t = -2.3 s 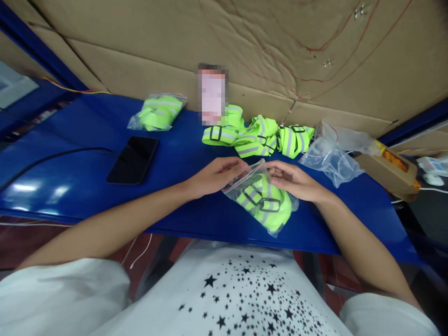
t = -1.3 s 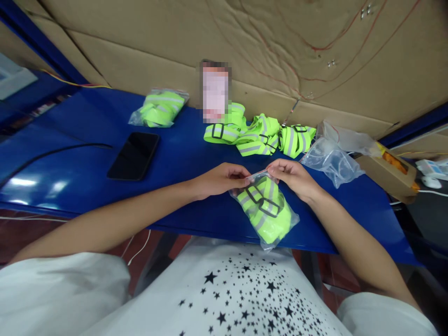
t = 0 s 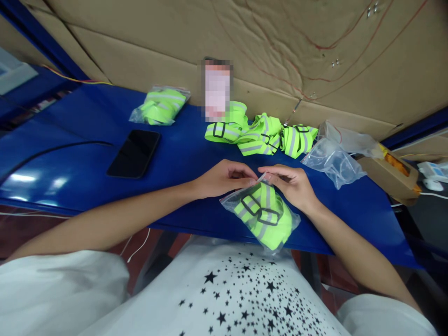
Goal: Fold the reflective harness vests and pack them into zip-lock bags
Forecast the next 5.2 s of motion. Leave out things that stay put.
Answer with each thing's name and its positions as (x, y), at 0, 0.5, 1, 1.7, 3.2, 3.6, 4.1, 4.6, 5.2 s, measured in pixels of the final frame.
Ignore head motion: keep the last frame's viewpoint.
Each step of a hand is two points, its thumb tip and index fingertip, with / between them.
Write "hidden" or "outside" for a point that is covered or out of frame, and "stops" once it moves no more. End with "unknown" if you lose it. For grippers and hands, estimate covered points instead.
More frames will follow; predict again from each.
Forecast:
left hand: (258, 182)/(258, 182) (255, 187)/(254, 184) (251, 181)/(251, 181) (259, 186)/(254, 189) (256, 187)/(254, 189) (257, 188)/(252, 191) (258, 188)/(254, 189) (258, 187)/(254, 189) (255, 176)/(250, 179)
right hand: (265, 176)/(258, 172) (260, 181)/(252, 175) (257, 182)/(256, 181) (262, 177)/(261, 180) (264, 182)/(265, 184) (260, 187)/(262, 186) (258, 187)/(260, 186) (256, 188)/(257, 186) (267, 172)/(267, 171)

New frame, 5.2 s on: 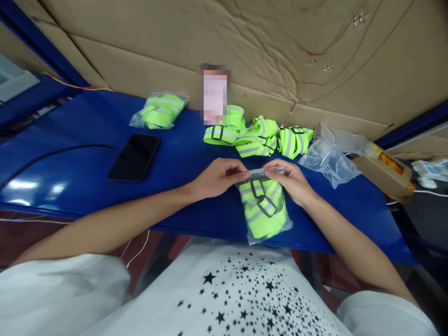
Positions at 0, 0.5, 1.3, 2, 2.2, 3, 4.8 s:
zip-lock bag with folded reflective vest: (265, 205) (266, 198) (260, 202) (261, 203) (263, 200) (258, 168) (129, 99)
left hand: (252, 176)/(248, 179) (250, 170)/(247, 171) (251, 170)/(246, 173) (253, 171)/(251, 173) (251, 167)/(250, 173) (253, 177)/(245, 151) (122, 92)/(104, 77)
right hand: (264, 172)/(264, 171) (270, 166)/(272, 167) (265, 170)/(264, 171) (267, 168)/(267, 171) (271, 165)/(273, 171) (267, 169)/(269, 145) (249, 190)/(243, 170)

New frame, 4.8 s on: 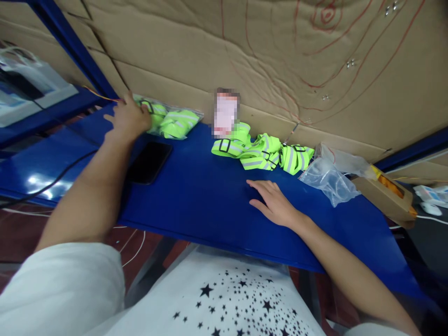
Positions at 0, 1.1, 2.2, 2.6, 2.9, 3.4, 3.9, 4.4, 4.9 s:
zip-lock bag with folded reflective vest: (151, 113) (141, 116) stops
neon green reflective harness vest: (297, 159) (297, 159) (294, 157) (303, 148) (263, 183) (258, 182) (261, 185) (255, 197) (251, 203)
left hand: (146, 106)/(134, 94) (237, 169)/(244, 161) (237, 165)/(242, 154) (255, 176)/(259, 151) (257, 184)/(264, 163) (253, 203)/(261, 173) (257, 193)/(249, 186) (248, 194)/(265, 171) (253, 166)/(254, 175)
right hand: (250, 202)/(246, 181) (252, 201)/(246, 187) (283, 166)/(296, 147) (316, 149)/(305, 143) (268, 197)/(264, 175) (268, 197)/(262, 176) (270, 184)/(269, 176) (278, 175)/(261, 178) (262, 193)/(280, 157)

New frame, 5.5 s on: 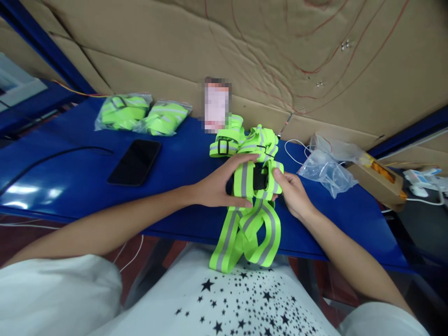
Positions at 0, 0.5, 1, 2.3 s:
neon green reflective harness vest: (252, 201) (251, 206) (255, 202) (250, 214)
left hand: (251, 206)/(261, 159) (254, 175)/(259, 181) (254, 200)/(257, 156) (249, 191)/(257, 181)
right hand: (274, 169)/(267, 185) (261, 191)/(266, 161) (280, 166)/(268, 167) (255, 195)/(259, 170)

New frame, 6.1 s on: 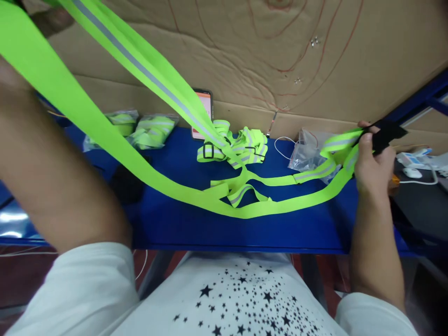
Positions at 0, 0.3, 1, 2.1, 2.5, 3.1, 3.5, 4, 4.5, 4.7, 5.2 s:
neon green reflective harness vest: (237, 189) (237, 188) (239, 184) (237, 197) (240, 196) (245, 195) (246, 198) (242, 201) (236, 212) (236, 211) (247, 219)
right hand: (365, 136)/(358, 125) (316, 146)/(307, 119) (276, 117)/(256, 95) (270, 181)/(249, 164) (261, 187)/(242, 168) (259, 192)/(265, 162) (261, 201)/(269, 152) (255, 186)/(254, 185) (249, 212)/(236, 170) (252, 204)/(246, 166) (263, 200)/(263, 186)

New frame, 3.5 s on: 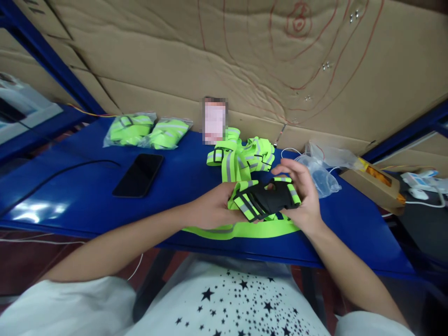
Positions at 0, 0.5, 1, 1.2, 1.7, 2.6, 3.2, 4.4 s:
neon green reflective harness vest: (256, 203) (250, 206) (244, 216) (244, 216) (256, 224) (250, 223) (248, 213) (248, 229)
left hand: (260, 227)/(266, 211) (259, 204)/(263, 184) (255, 207)/(260, 182) (259, 203)/(262, 181) (265, 244)/(275, 231) (251, 216)/(267, 211) (255, 205)/(260, 172) (245, 223)/(279, 202)
right hand: (270, 207)/(281, 162) (263, 193)/(262, 192) (257, 218)/(247, 176) (260, 210)/(257, 173) (272, 207)/(276, 192) (262, 214)/(261, 198) (273, 197)/(266, 164) (270, 207)/(268, 186)

